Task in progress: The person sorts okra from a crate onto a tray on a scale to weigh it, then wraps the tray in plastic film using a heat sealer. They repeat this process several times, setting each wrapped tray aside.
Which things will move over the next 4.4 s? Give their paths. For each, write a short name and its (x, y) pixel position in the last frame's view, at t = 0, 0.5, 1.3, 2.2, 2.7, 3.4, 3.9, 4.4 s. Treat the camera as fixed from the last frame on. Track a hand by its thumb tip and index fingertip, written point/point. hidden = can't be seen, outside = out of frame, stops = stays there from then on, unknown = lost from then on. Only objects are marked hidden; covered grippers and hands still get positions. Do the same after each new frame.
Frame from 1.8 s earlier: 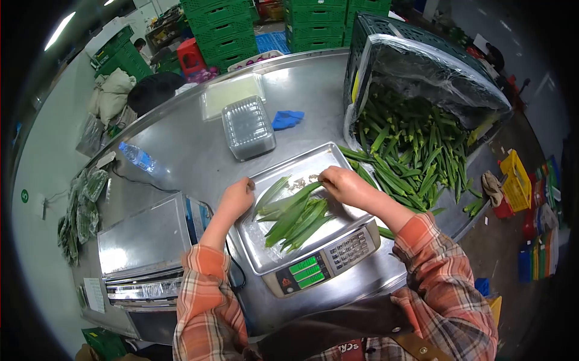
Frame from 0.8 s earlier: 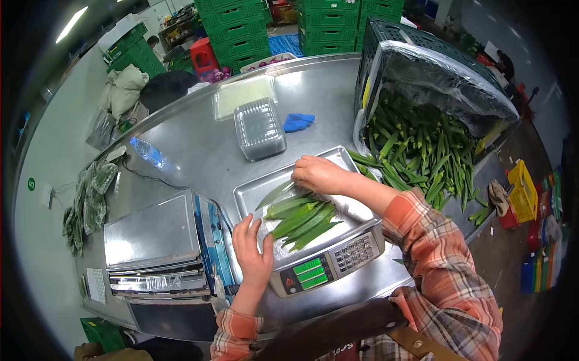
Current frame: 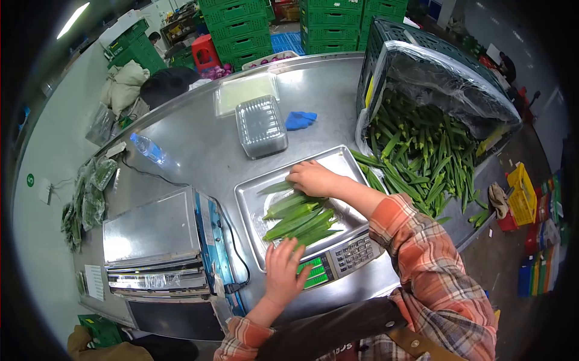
clear plastic okra tray: (299, 218) (299, 218) (299, 218) (301, 225) (299, 223) (133, 242) (122, 249) (122, 249)
single okra pod: (279, 187) (282, 173) hidden hidden hidden hidden hidden hidden
sheet of plastic film: hidden hidden hidden hidden hidden hidden (137, 281) (90, 271)
left hand: (310, 267)/(302, 247) (304, 295)/(305, 287) (334, 326)/(328, 325) (286, 257)/(274, 239) (257, 240)/(251, 220) (115, 246)/(111, 234) (116, 281)/(115, 283) (71, 260)/(74, 268)
right hand: (296, 188)/(288, 178) (297, 185)/(294, 174) (392, 225)/(394, 222) (341, 233)/(344, 229) (334, 212)/(338, 213) (156, 242)/(161, 235) (172, 282)/(178, 285) (117, 265)/(121, 272)

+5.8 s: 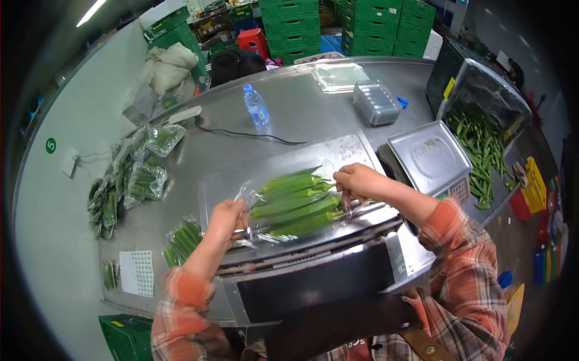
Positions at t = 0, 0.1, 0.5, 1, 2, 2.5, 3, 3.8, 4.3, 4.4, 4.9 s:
clear plastic okra tray: (295, 206) (300, 233) (315, 285) (321, 330) hidden hidden hidden hidden hidden hidden hidden
sheet of plastic film: (293, 208) (298, 235) (314, 285) (321, 330) hidden hidden hidden hidden hidden hidden hidden
left hand: (241, 198)/(244, 209) (242, 227)/(245, 238) (263, 294)/(265, 299) (275, 334)/(279, 336) (429, 202)/(423, 192) unknown
right hand: (336, 176)/(341, 190) (348, 204)/(353, 219) (356, 266)/(369, 267) (317, 316)/(316, 316) (384, 113)/(382, 112) unknown

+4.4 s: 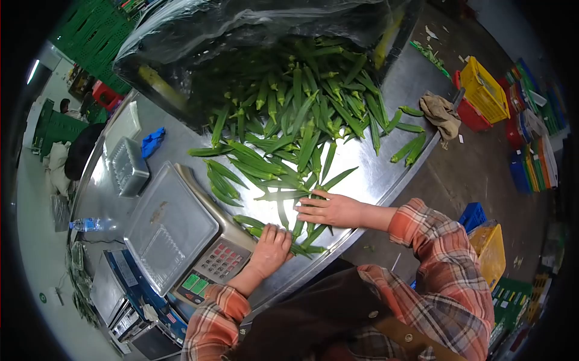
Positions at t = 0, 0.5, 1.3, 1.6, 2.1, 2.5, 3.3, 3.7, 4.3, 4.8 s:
handful of okra: (276, 236) (293, 232) (259, 254) (161, 246) (160, 269) stops
handful of okra: (309, 215) (331, 188) (350, 175) (319, 175) (148, 244) (142, 262) (147, 254) (147, 254) (147, 254) (148, 249)
left hand: (290, 253)/(289, 230) (294, 242)/(293, 228) (264, 273)/(252, 256) (159, 267)/(149, 249) (158, 292)/(124, 271) (163, 284)/(127, 271) (191, 329)/(192, 322) (207, 332)/(207, 324) (205, 345)/(207, 335) (147, 276)/(139, 262)
right hand: (323, 217)/(301, 213) (342, 203)/(337, 188) (344, 184)/(344, 159) (307, 182)/(302, 154) (144, 261)/(136, 233) (153, 272)/(136, 255) (241, 184)/(238, 162) (153, 262)/(136, 246) (214, 241)/(208, 228) (175, 239)/(183, 233)

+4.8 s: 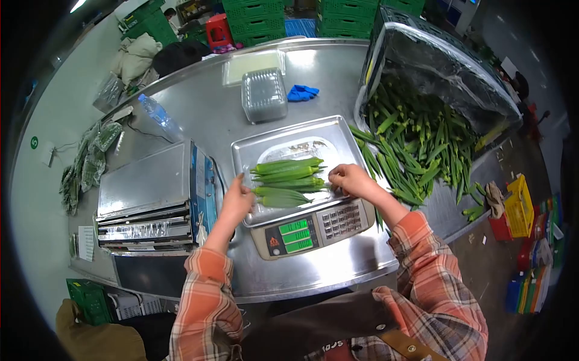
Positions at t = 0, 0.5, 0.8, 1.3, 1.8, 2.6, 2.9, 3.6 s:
clear plastic okra tray: (288, 181) (171, 175) (127, 192) (117, 195) (117, 195) (115, 191) (110, 198) (135, 283)
handful of okra: (282, 196) (167, 193) (124, 203) (115, 205) (115, 205) (114, 204) (110, 210) (142, 295)
handful of okra: (287, 169) (164, 163) (123, 183) (116, 185) (116, 185) (113, 182) (108, 189) (129, 276)
sheet of plastic film: hidden hidden hidden (124, 232) (85, 212) (128, 190) (123, 195) (138, 281)
left hand: (247, 196)/(243, 177) (142, 198)/(135, 172) (112, 201)/(107, 183) (106, 235)/(104, 237) (65, 208)/(68, 216) (109, 183)/(112, 187) (106, 194)/(110, 200) (129, 292)/(133, 298)
right hand: (331, 176)/(333, 177) (205, 169)/(210, 167) (148, 192)/(154, 188) (161, 230)/(164, 232) (114, 185)/(113, 192) (143, 167)/(151, 169) (142, 184)/(146, 191) (152, 283)/(160, 283)

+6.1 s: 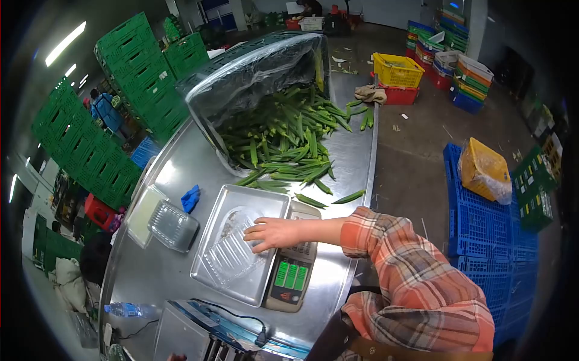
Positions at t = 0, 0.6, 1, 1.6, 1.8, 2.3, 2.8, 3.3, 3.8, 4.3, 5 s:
clear plastic okra tray: hidden (239, 247) (239, 247) (239, 247) (239, 247) (241, 247) (248, 242) (235, 240) (251, 229) (249, 224) (251, 229)
handful of okra: hidden hidden hidden (308, 169) (300, 169) (303, 169) (304, 139) (243, 236) (256, 230) stops

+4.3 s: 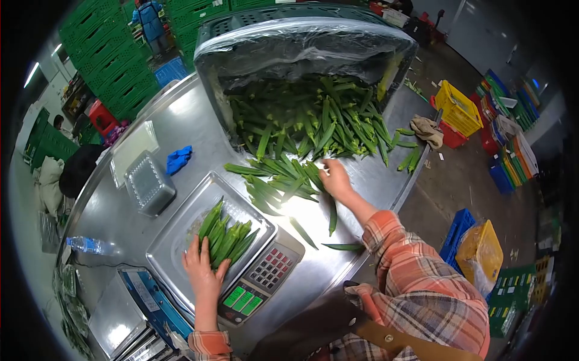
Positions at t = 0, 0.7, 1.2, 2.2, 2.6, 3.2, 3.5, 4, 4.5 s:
handful of okra: (224, 236) (224, 240) (223, 246) (223, 246) (223, 246) (223, 246) (223, 246) (225, 245) (221, 250)
few okra pods: hidden (284, 180) (342, 215) (201, 240) (204, 230) stops
left hand: (231, 262)/(205, 238) (229, 263)/(207, 237) (187, 270)/(174, 255) (169, 288)/(166, 281) (173, 235)/(172, 232) outside (254, 358)/(252, 358) (201, 265)/(193, 260) (198, 275)/(192, 275)
right hand: (316, 172)/(318, 165) (300, 191)/(295, 182) (337, 221)/(344, 215) (207, 241)/(200, 229) (266, 208)/(263, 203) (342, 202)/(340, 193) (305, 211)/(304, 205) (303, 232)/(302, 228) (247, 244)/(229, 218)

